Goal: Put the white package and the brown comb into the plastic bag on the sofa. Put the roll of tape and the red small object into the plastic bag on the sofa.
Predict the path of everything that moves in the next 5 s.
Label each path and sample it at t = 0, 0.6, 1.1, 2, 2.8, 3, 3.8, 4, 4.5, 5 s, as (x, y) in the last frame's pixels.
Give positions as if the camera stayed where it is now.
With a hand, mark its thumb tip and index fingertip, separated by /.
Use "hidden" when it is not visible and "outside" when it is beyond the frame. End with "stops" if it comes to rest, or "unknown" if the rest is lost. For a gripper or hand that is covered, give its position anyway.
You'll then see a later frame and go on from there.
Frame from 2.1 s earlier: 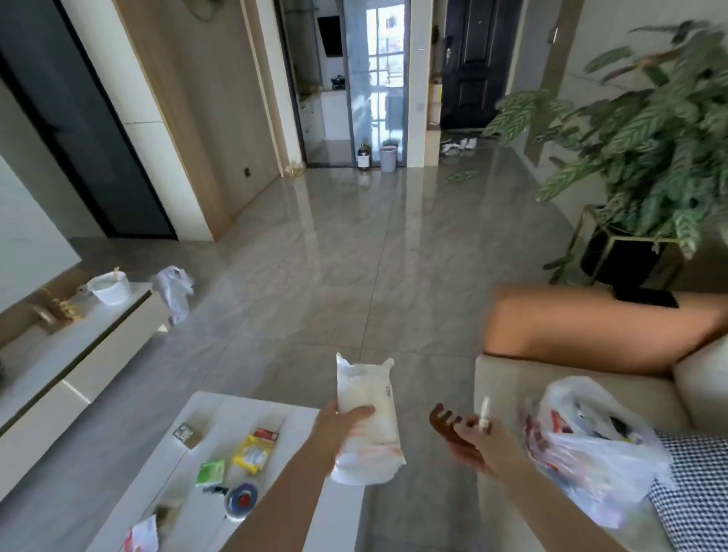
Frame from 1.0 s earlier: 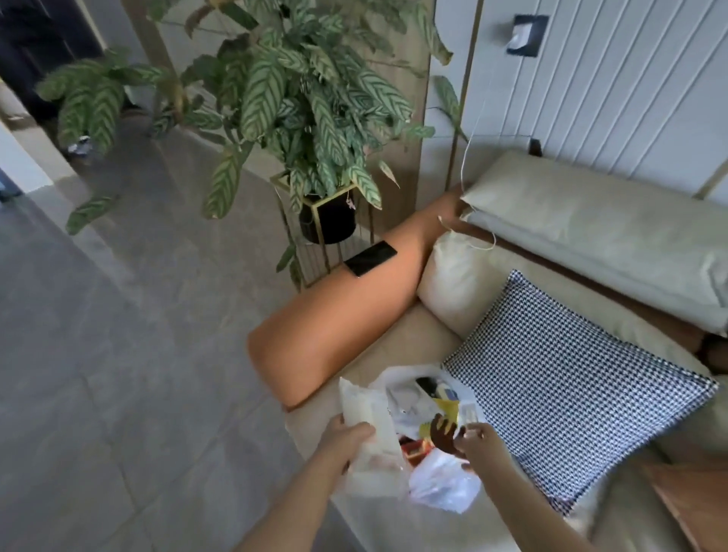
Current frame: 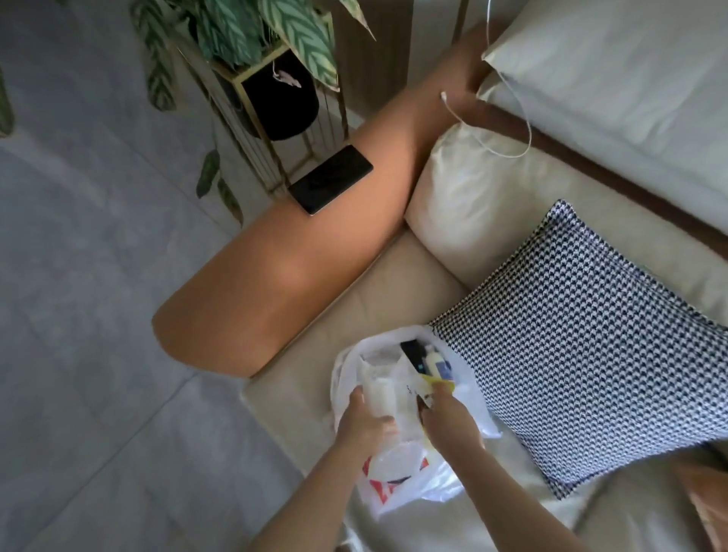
white soft package: (390, 410) (377, 403) (372, 388) stops
brown wooden comb: (423, 410) (410, 427) (407, 420) stops
left hand: (394, 418)/(363, 385) (377, 442)/(367, 409) (305, 524)/(300, 506) outside outside outside outside outside outside outside
right hand: (429, 404)/(434, 391) (426, 421)/(419, 411) (339, 474)/(332, 453) outside outside outside outside outside outside outside

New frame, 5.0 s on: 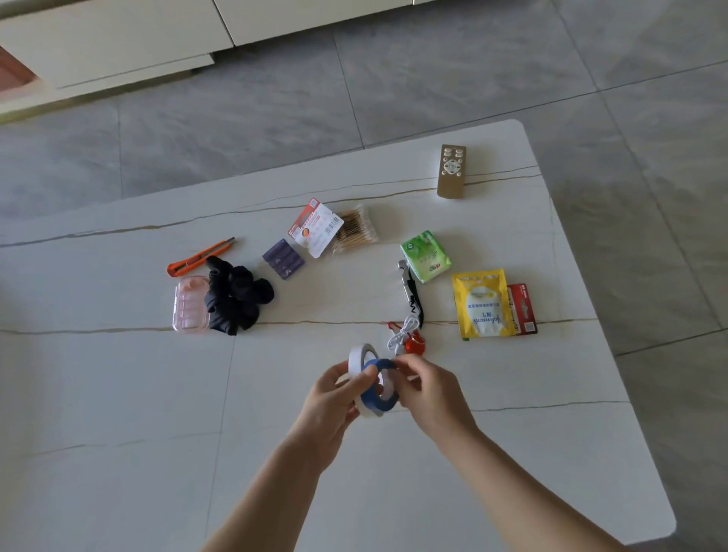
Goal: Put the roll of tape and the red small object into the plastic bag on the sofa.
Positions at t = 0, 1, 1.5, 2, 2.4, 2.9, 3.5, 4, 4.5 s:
white tape roll: (364, 380) (344, 397) (348, 398) (368, 411) (494, 500) outside outside outside outside
blue tape roll: (381, 385) (341, 397) (343, 402) (367, 447) outside hidden hidden hidden outside
coiled white cable: (403, 333) (433, 335) (412, 349) (511, 452) hidden hidden hidden hidden hidden
small red clip object: (411, 340) (411, 340) (398, 360) outside hidden hidden hidden hidden hidden
left hand: (373, 368)/(380, 368) (340, 397)/(331, 383) (338, 406)/(329, 396) (367, 470)/(350, 438) outside unknown
right hand: (389, 365)/(386, 370) (432, 348)/(433, 327) (400, 356)/(409, 352) (490, 465)/(478, 452) outside unknown

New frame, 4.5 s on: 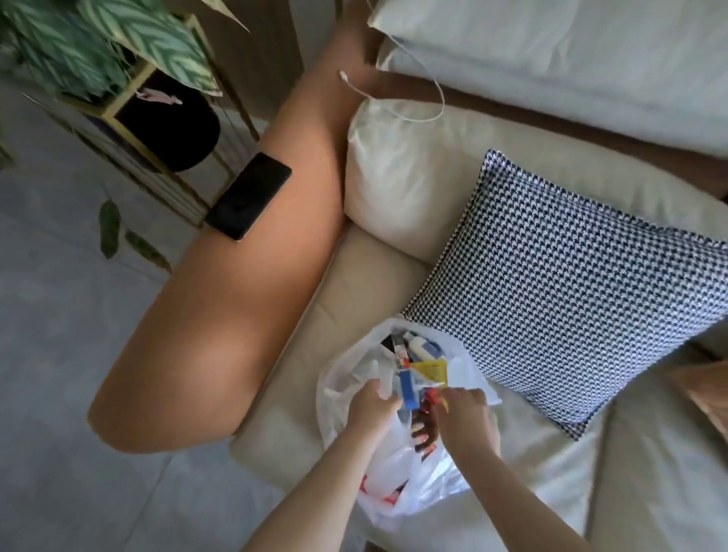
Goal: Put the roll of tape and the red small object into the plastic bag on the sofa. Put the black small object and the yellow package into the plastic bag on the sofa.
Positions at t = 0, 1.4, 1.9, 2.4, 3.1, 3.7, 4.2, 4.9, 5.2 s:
white plastic bag: (404, 421) (419, 421) (453, 456) (478, 451) (470, 441) stops
blue tape roll: (407, 389) (406, 366) stops
left hand: (397, 394)/(380, 382) (340, 362)/(342, 365) (367, 356)/(369, 353) (358, 432)/(359, 390) outside outside unknown
right hand: (445, 396)/(436, 391) (506, 393)/(499, 381) (591, 390)/(568, 385) (628, 414)/(598, 379) outside outside outside outside outside

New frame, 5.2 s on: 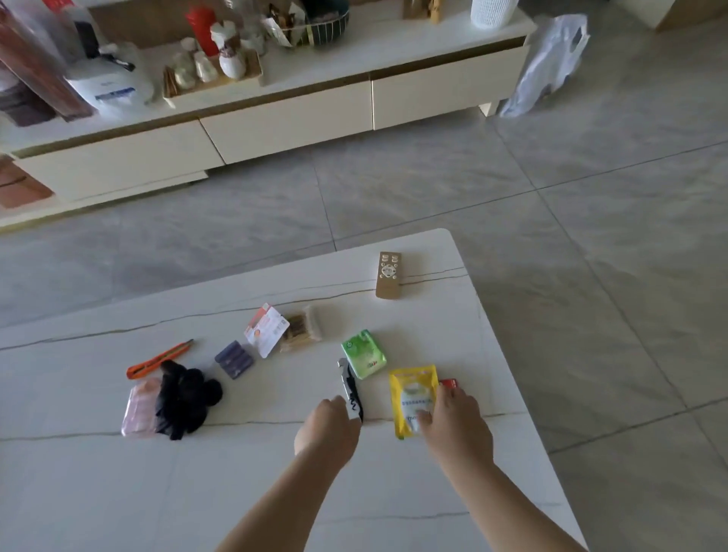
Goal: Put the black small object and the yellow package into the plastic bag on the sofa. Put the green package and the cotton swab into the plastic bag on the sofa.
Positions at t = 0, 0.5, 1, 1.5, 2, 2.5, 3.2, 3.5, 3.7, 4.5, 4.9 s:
black corkscrew: (350, 388) (350, 384) (341, 419) (398, 467) outside hidden hidden hidden hidden hidden hidden
yellow sachet: (414, 399) (393, 428) (430, 415) (519, 548) outside hidden hidden hidden hidden hidden hidden
red and green carded pack: (448, 386) (448, 386) (406, 412) (474, 507) outside hidden hidden hidden hidden hidden hidden
left hand: (353, 413)/(344, 403) (350, 403)/(339, 396) (337, 442)/(336, 431) (392, 494)/(389, 480) outside unknown
right hand: (419, 398)/(437, 386) (391, 434)/(402, 425) (430, 418)/(450, 410) outside/(515, 546) outside unknown

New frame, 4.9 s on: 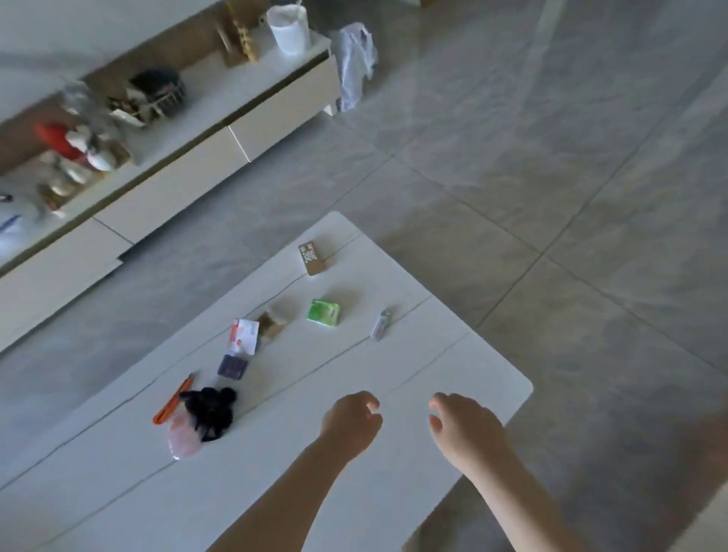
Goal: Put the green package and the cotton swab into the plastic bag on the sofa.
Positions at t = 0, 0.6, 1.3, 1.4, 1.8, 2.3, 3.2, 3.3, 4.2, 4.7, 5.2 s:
green tissue pack: (324, 312) (324, 312) (320, 327) (305, 332) (254, 329) (253, 352) (272, 385) (276, 380) outside hidden hidden
small silver-white tube: (380, 326) (380, 326) (357, 327) (351, 328) (293, 326) (276, 317) (326, 343) (334, 341) outside hidden hidden
white and red carded pack: (243, 337) (243, 337) (243, 337) (243, 337) (235, 330) (244, 354) (286, 398) (289, 394) (695, 500) outside outside
bag of cotton swabs: (271, 323) (271, 323) (271, 323) (271, 323) (271, 323) (260, 322) (314, 351) (320, 349) outside hidden outside
left hand: (376, 409)/(380, 399) (329, 331)/(324, 312) (318, 329)/(299, 318) (303, 332)/(291, 333) (251, 330)/(236, 325) (251, 355)/(240, 353) (277, 386)/(268, 383) (282, 381)/(274, 376) outside outside outside
right hand: (432, 405)/(431, 397) (374, 330)/(375, 317) (359, 332)/(358, 322) (353, 328)/(351, 324) (292, 326)/(287, 321) (272, 321)/(272, 305) (301, 364)/(316, 342) (303, 364)/(321, 339) outside unknown

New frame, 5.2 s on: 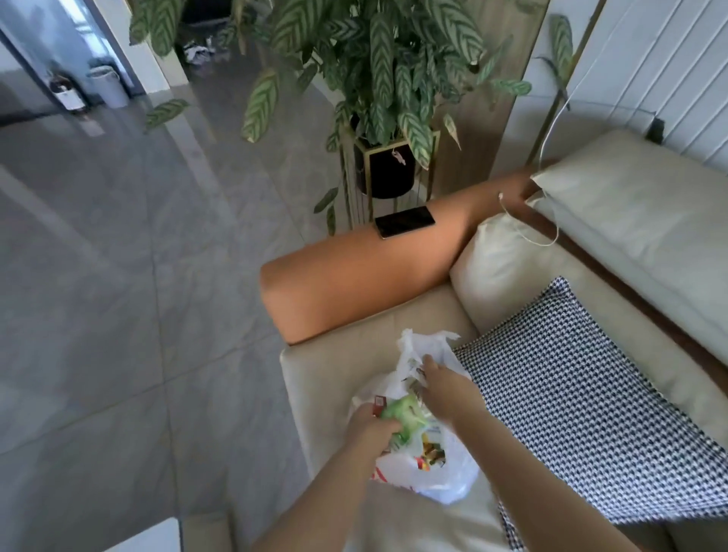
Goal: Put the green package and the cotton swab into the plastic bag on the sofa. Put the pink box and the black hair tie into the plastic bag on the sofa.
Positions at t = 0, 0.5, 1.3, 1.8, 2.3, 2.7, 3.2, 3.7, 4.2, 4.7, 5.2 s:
green tissue pack: (405, 418) (443, 421) (425, 418) hidden hidden hidden hidden hidden hidden hidden hidden
white and red carded pack: (383, 407) (419, 413) hidden hidden hidden hidden hidden hidden hidden hidden hidden
bag of cotton swabs: (419, 381) (460, 394) hidden hidden hidden hidden hidden hidden hidden hidden hidden
left hand: (405, 425)/(397, 414) (435, 435)/(433, 419) (321, 497)/(321, 491) outside outside outside outside outside outside outside outside
right hand: (420, 377)/(426, 347) (455, 382)/(456, 362) (339, 464)/(338, 443) outside outside outside outside outside outside outside outside

